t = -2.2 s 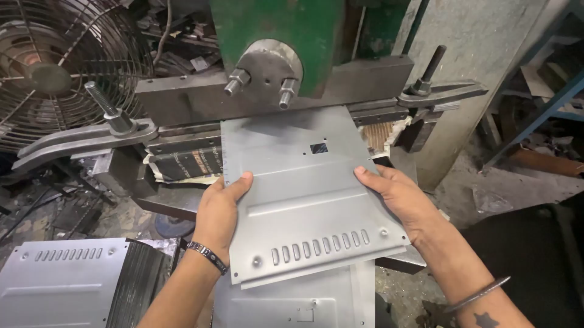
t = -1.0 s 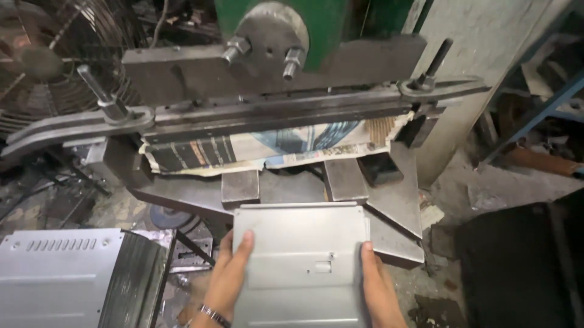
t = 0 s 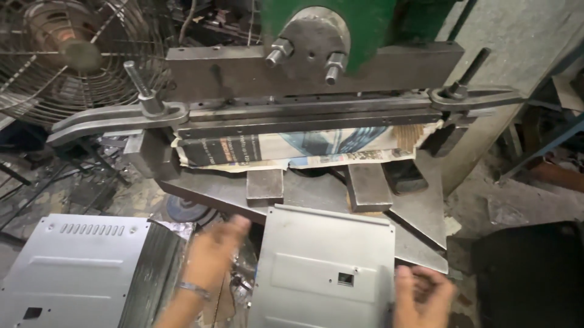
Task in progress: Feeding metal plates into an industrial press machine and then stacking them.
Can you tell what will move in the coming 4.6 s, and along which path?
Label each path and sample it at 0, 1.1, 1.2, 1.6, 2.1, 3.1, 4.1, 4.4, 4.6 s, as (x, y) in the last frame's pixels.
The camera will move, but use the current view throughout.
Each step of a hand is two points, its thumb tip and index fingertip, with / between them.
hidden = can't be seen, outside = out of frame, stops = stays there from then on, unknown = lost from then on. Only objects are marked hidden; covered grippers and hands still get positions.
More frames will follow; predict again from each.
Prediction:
grey vented metal plate: (73, 278) (182, 249) (190, 247) (340, 187) (344, 186) (330, 226) (338, 181) stops
right hand: (402, 270)/(420, 270) (377, 253)/(357, 250) (375, 241)/(342, 244) (391, 170)/(378, 171) (390, 166)/(378, 168) (412, 213)/(383, 204) (388, 170)/(370, 177) stops

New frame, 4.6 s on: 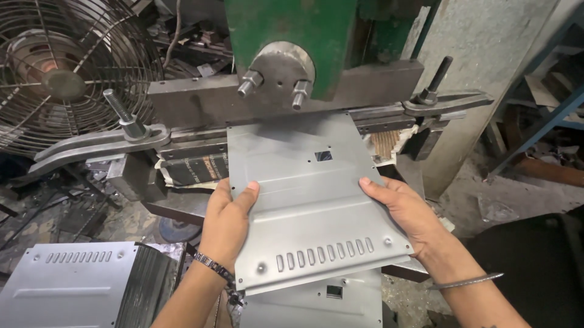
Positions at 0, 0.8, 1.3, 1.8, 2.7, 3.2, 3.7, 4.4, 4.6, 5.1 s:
grey vented metal plate: (308, 195) (302, 283) (313, 285) (315, 289) (313, 304) stops
grey vented metal plate: (62, 295) (62, 295) (62, 295) (62, 295) (62, 295) hidden hidden (316, 199) (315, 200) (311, 202)
left hand: (254, 184)/(257, 174) (242, 290)/(224, 266) (256, 268)/(247, 257) (265, 248)/(243, 247) (86, 243)/(91, 248) unknown
right hand: (364, 179)/(350, 188) (384, 294)/(407, 277) (378, 309)/(380, 298) (377, 310)/(378, 299) (425, 299)/(431, 288) (397, 263)/(403, 242) (344, 257)/(316, 252) (371, 183)/(358, 184) (371, 183)/(359, 184) (369, 193)/(358, 183)

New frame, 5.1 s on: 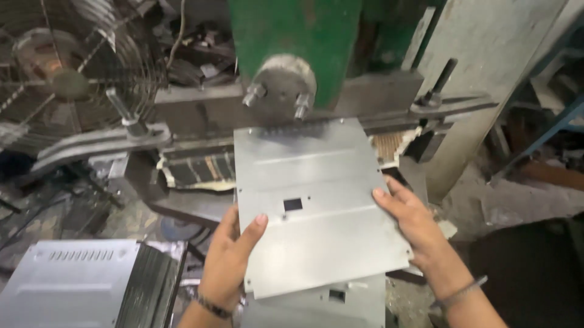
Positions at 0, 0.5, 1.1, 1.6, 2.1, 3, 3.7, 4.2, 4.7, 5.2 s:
grey vented metal plate: (315, 202) (292, 268) (318, 200) (314, 198) (315, 207) (321, 285) (321, 311) stops
grey vented metal plate: (62, 293) (62, 293) (62, 293) (62, 293) (62, 293) (62, 293) (62, 293) outside (247, 250) (323, 200)
left hand: (262, 217)/(266, 207) (277, 184)/(259, 221) (250, 176)/(244, 181) (248, 172)/(263, 174) (249, 181)/(253, 181) (253, 273)/(251, 263) (40, 238)/(44, 230) outside (187, 295)/(205, 292) (256, 194)/(275, 204)
right hand: (373, 194)/(362, 184) (409, 205)/(359, 221) (368, 190)/(354, 191) (368, 183)/(354, 185) (376, 180)/(360, 177) unknown

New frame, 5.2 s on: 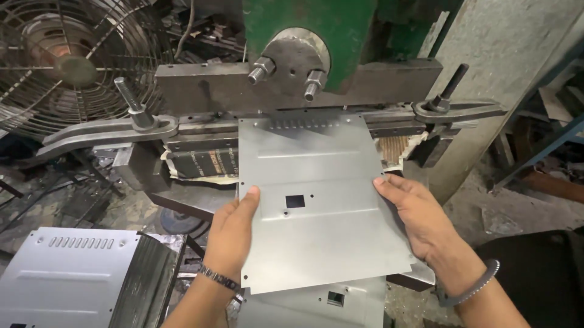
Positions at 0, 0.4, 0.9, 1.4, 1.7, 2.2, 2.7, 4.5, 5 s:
grey vented metal plate: (319, 199) (316, 199) (318, 199) (305, 232) (217, 262) (317, 194) (319, 197) (315, 304) (315, 304)
grey vented metal plate: (64, 285) (64, 285) (64, 285) (64, 285) (64, 285) (64, 285) (64, 285) (62, 294) (114, 282)
left hand: (253, 190)/(272, 201) (250, 186)/(267, 190) (253, 187)/(269, 190) (228, 183)/(238, 200) (335, 222)/(282, 232) (257, 176)/(241, 175) (257, 175)/(263, 177) (25, 240)/(26, 255) unknown
right hand: (377, 181)/(365, 185) (374, 181)/(364, 184) (373, 181)/(364, 181) (398, 235)/(368, 225) (335, 251)/(306, 258) (375, 189)/(358, 191) (377, 188)/(360, 193) (416, 275)/(435, 272) (414, 265)/(429, 259)

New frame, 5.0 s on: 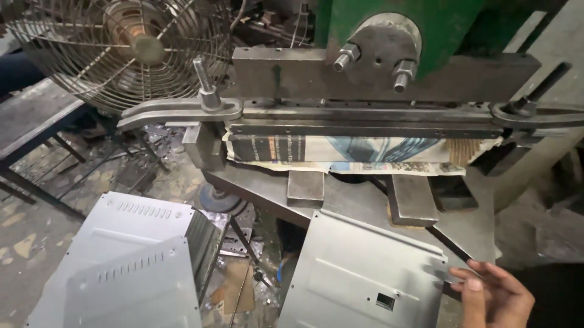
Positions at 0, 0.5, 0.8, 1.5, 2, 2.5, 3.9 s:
grey vented metal plate: (180, 248) (275, 241) (401, 192) (413, 194) (404, 197) (330, 238) (405, 195)
right hand: (473, 278)/(492, 275) (407, 244)/(376, 236) (437, 187)/(422, 184) (444, 187)/(426, 187) (439, 198)/(420, 187) (439, 223)/(380, 226) (446, 204)/(428, 203)

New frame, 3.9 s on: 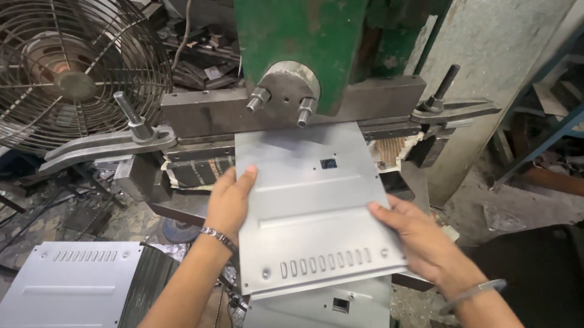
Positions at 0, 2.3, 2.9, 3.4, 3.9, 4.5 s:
grey vented metal plate: (315, 204) (297, 305) stops
grey vented metal plate: (69, 294) (69, 294) (172, 268) (259, 246) (304, 211) (308, 210)
left hand: (251, 171)/(258, 173) (113, 230)/(115, 228) unknown
right hand: (375, 203)/(362, 204) (448, 297)/(426, 286) (440, 278)/(435, 257) (354, 235)/(336, 237) (369, 194)/(357, 195) (368, 193)/(358, 195)

